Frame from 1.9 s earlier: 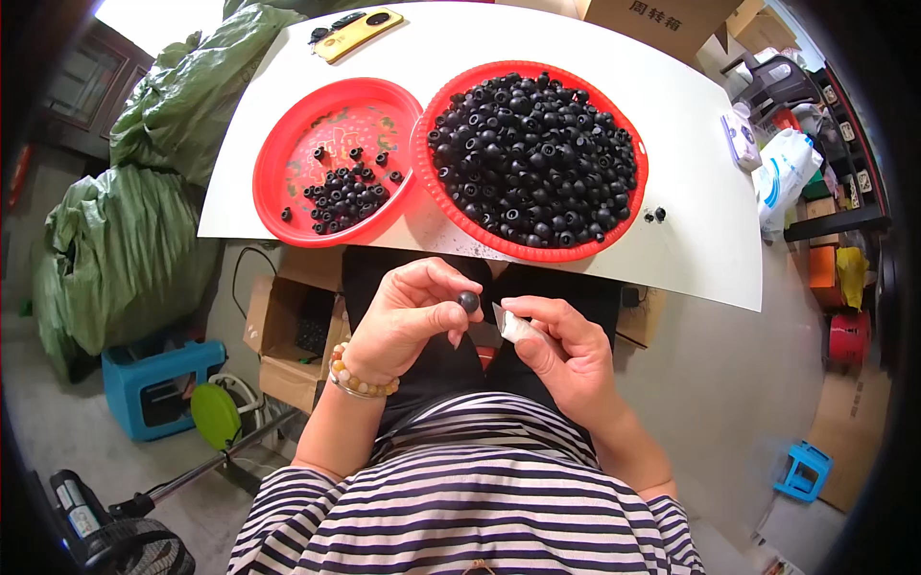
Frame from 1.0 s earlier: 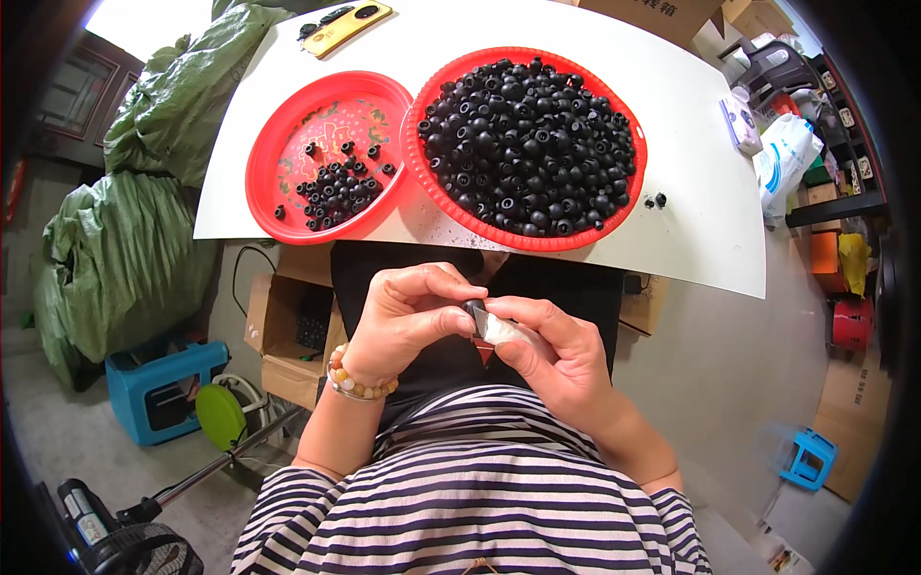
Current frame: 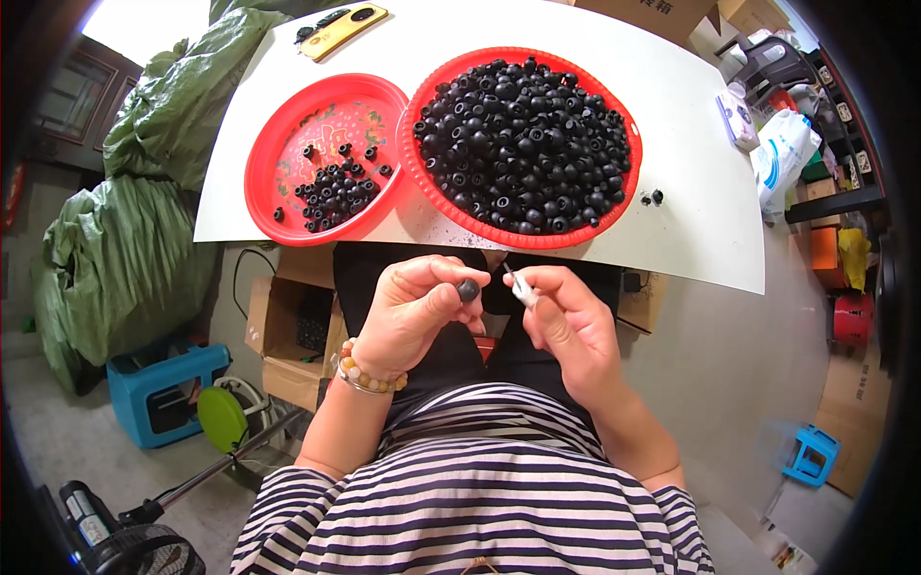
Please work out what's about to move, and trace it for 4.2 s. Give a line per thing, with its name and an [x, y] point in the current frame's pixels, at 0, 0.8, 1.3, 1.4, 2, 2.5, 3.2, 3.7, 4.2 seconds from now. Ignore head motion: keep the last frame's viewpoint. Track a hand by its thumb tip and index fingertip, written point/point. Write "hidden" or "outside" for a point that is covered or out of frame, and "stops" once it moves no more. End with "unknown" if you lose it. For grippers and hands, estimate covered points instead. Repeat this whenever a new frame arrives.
small blade with white wrapped handle: [522, 289] [498, 309] [496, 316] [497, 316] [490, 305] [509, 271] [498, 294] [525, 271] [522, 267]
round black plastic cap: [468, 289] [474, 288] [473, 291] [473, 292] [473, 288] [483, 292] [471, 278] [498, 312] [495, 306]
left hand: [455, 290]/[481, 276] [452, 270]/[481, 291] [444, 277]/[474, 297] [447, 276]/[476, 296] [443, 280]/[478, 294] [453, 273]/[486, 301] [440, 257]/[474, 291] [481, 282]/[498, 321] [475, 278]/[495, 313]
right hand: [534, 306]/[514, 288] [507, 325]/[495, 283] [499, 335]/[489, 291] [499, 335]/[487, 294] [491, 328]/[483, 289] [517, 289]/[493, 255] [505, 310]/[492, 279] [502, 287]/[498, 264] [502, 280]/[496, 264]

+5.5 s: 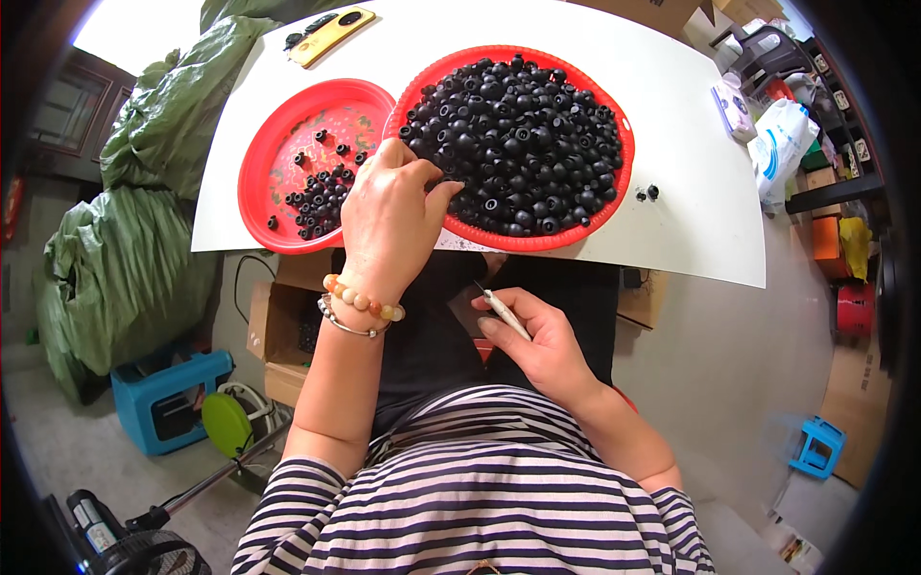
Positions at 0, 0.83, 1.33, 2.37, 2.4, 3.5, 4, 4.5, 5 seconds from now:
small blade with white wrapped handle: [502, 310] [497, 308] [496, 316] [491, 320] [491, 320] [492, 313] [492, 307] [513, 287] [497, 291]
round black plastic cap: hidden [455, 276] [466, 286] [470, 298] [468, 298] [464, 289] [469, 298] [481, 306] [466, 294]
left hand: [450, 185]/[432, 176] [445, 278]/[449, 261] [458, 291]/[466, 272] [458, 299]/[472, 288] [459, 299]/[473, 288] [456, 297]/[465, 281] [463, 301]/[470, 286] [461, 296]/[486, 305] [443, 272]/[476, 301]
right hand: [484, 325]/[478, 311] [500, 327]/[486, 285] [493, 337]/[485, 291] [488, 339]/[487, 303] [489, 339]/[487, 303] [495, 333]/[483, 294] [502, 326]/[488, 299] [490, 309]/[490, 282] [507, 308]/[485, 278]

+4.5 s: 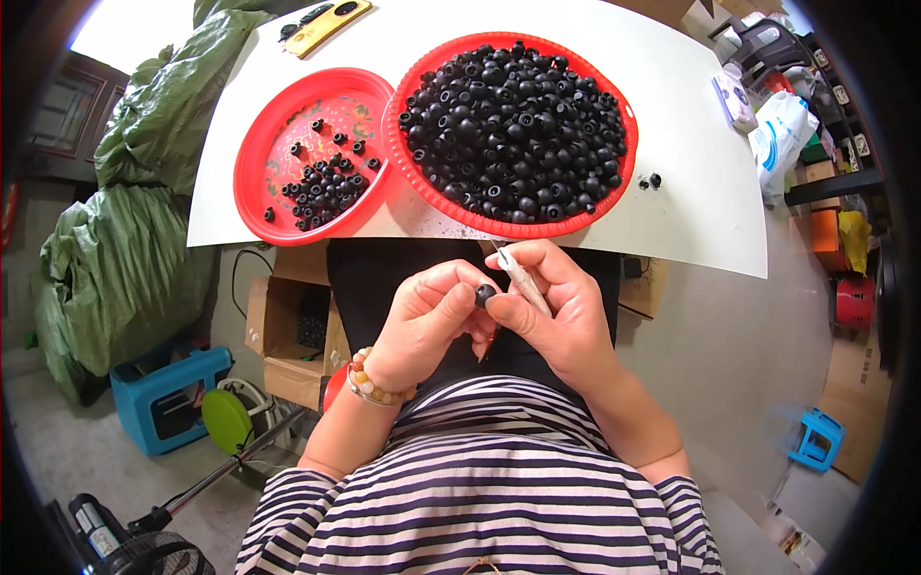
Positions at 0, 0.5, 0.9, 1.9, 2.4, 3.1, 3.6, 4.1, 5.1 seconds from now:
small blade with white wrapped handle: [518, 275] [502, 279] [493, 302] [497, 308] [498, 288] [515, 269] [502, 290] [504, 301] [503, 298]
round black plastic cap: [485, 295] [470, 283] [469, 284] [470, 288] [472, 288] [422, 251] hidden hidden hidden
left hand: [465, 285]/[490, 294] [445, 261]/[479, 290] [440, 264]/[475, 277] [443, 267]/[479, 284] [451, 267]/[478, 296] [400, 240]/[427, 251] [318, 188]/[304, 172] [466, 213]/[464, 192] [446, 275]/[451, 252]
right hand: [495, 298]/[494, 270] [512, 296]/[489, 266] [493, 321]/[486, 276] [498, 327]/[486, 284] [512, 299]/[494, 276] [499, 284]/[492, 274] [486, 306]/[479, 295] [485, 316]/[478, 305] [490, 312]/[480, 298]

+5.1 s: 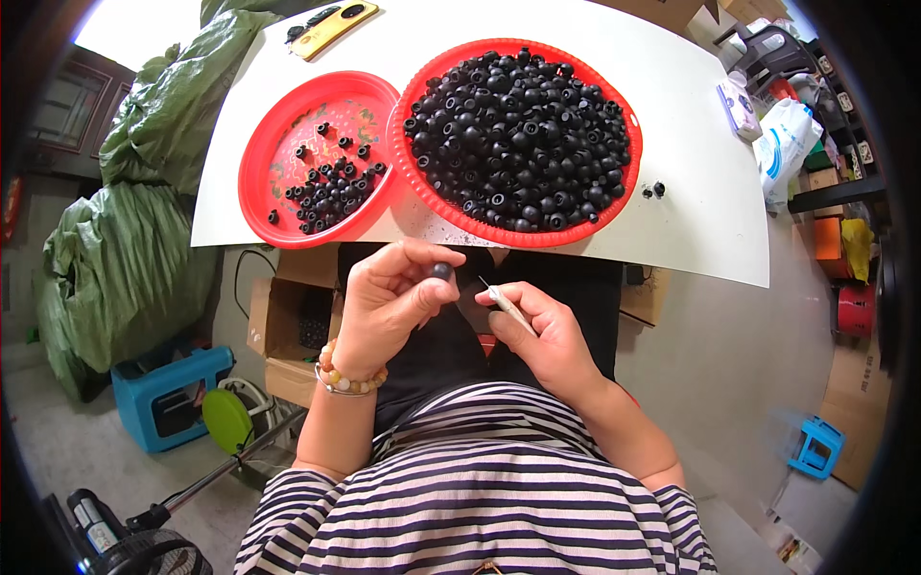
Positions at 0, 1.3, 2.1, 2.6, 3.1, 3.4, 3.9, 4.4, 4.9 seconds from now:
small blade with white wrapped handle: [505, 305] [492, 321] [494, 307] [499, 313] [494, 318] [496, 310] [515, 288] [525, 273] [526, 281]
round black plastic cap: [442, 270] [458, 301] [467, 292] [469, 288] [467, 294] [471, 295] [476, 298] [487, 315] [454, 276]
left hand: [448, 282]/[453, 259] [455, 309]/[455, 291] [457, 298]/[462, 284] [453, 286]/[468, 279] [455, 291]/[470, 284] [460, 295]/[474, 287] [458, 291]/[475, 290] [472, 304]/[488, 310] [442, 273]/[447, 268]
right hand: [491, 319]/[482, 304] [496, 340]/[481, 300] [504, 321]/[486, 291] [502, 331]/[490, 289] [499, 332]/[487, 298] [501, 326]/[487, 297] [515, 304]/[507, 287] [508, 290]/[503, 283] [508, 295]/[504, 291]

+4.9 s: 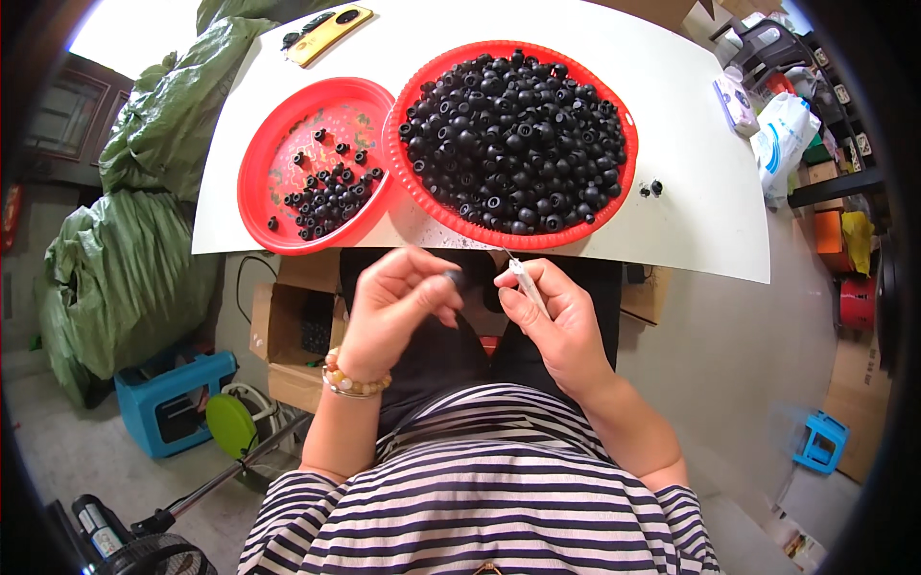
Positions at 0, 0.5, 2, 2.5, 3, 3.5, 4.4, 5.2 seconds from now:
small blade with white wrapped handle: [525, 283] [511, 300] [507, 303] [501, 326] [498, 330] [498, 332] [522, 299] [520, 299]
round black plastic cap: hidden hidden [454, 281] [466, 301] [468, 307] [469, 309] [475, 304] [472, 300]
left hand: [441, 276]/[446, 271] [316, 204]/[305, 188] [452, 293]/[447, 272] [462, 310]/[467, 286] [460, 311]/[468, 296] [463, 315]/[468, 302] [458, 299]/[477, 298] [458, 296]/[482, 303]
right hand: [507, 297]/[504, 293] [492, 316]/[491, 309] [517, 315]/[501, 293] [492, 349]/[488, 301] [489, 350]/[484, 308] [489, 351]/[485, 313] [498, 325]/[495, 288] [516, 318]/[494, 287]

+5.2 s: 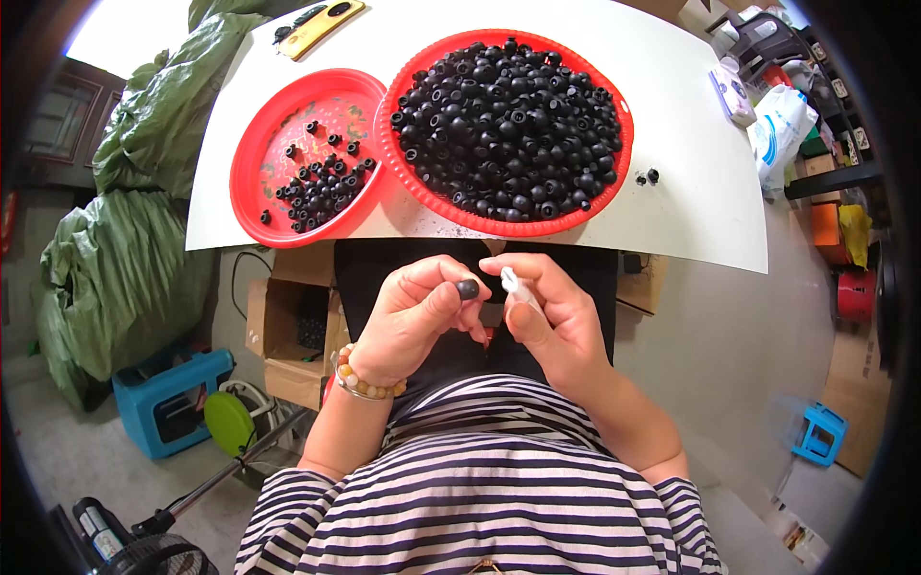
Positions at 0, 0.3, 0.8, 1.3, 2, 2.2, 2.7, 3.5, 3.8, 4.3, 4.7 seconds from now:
small blade with white wrapped handle: [515, 287] [494, 308] [489, 314] [483, 315] [504, 278] [511, 286] [491, 283] [483, 304] [496, 273] [506, 263] [503, 286]
left hand: [452, 286]/[476, 293] [440, 279]/[464, 280] [448, 291]/[465, 297] [444, 293]/[457, 299] [441, 276]/[469, 303] [448, 279]/[470, 305] [439, 268]/[467, 305] [442, 280]/[459, 310] [432, 268]/[453, 314] [437, 275]/[456, 308] [323, 194]/[309, 188]
right hand: [511, 307]/[489, 276] [495, 325]/[482, 281] [492, 330]/[479, 291] [488, 332]/[476, 297] [516, 292]/[486, 260] [481, 310]/[480, 289] [500, 294]/[478, 280] [490, 321]/[472, 290] [515, 283]/[481, 267] [485, 274]/[482, 279] [484, 298]/[482, 302]

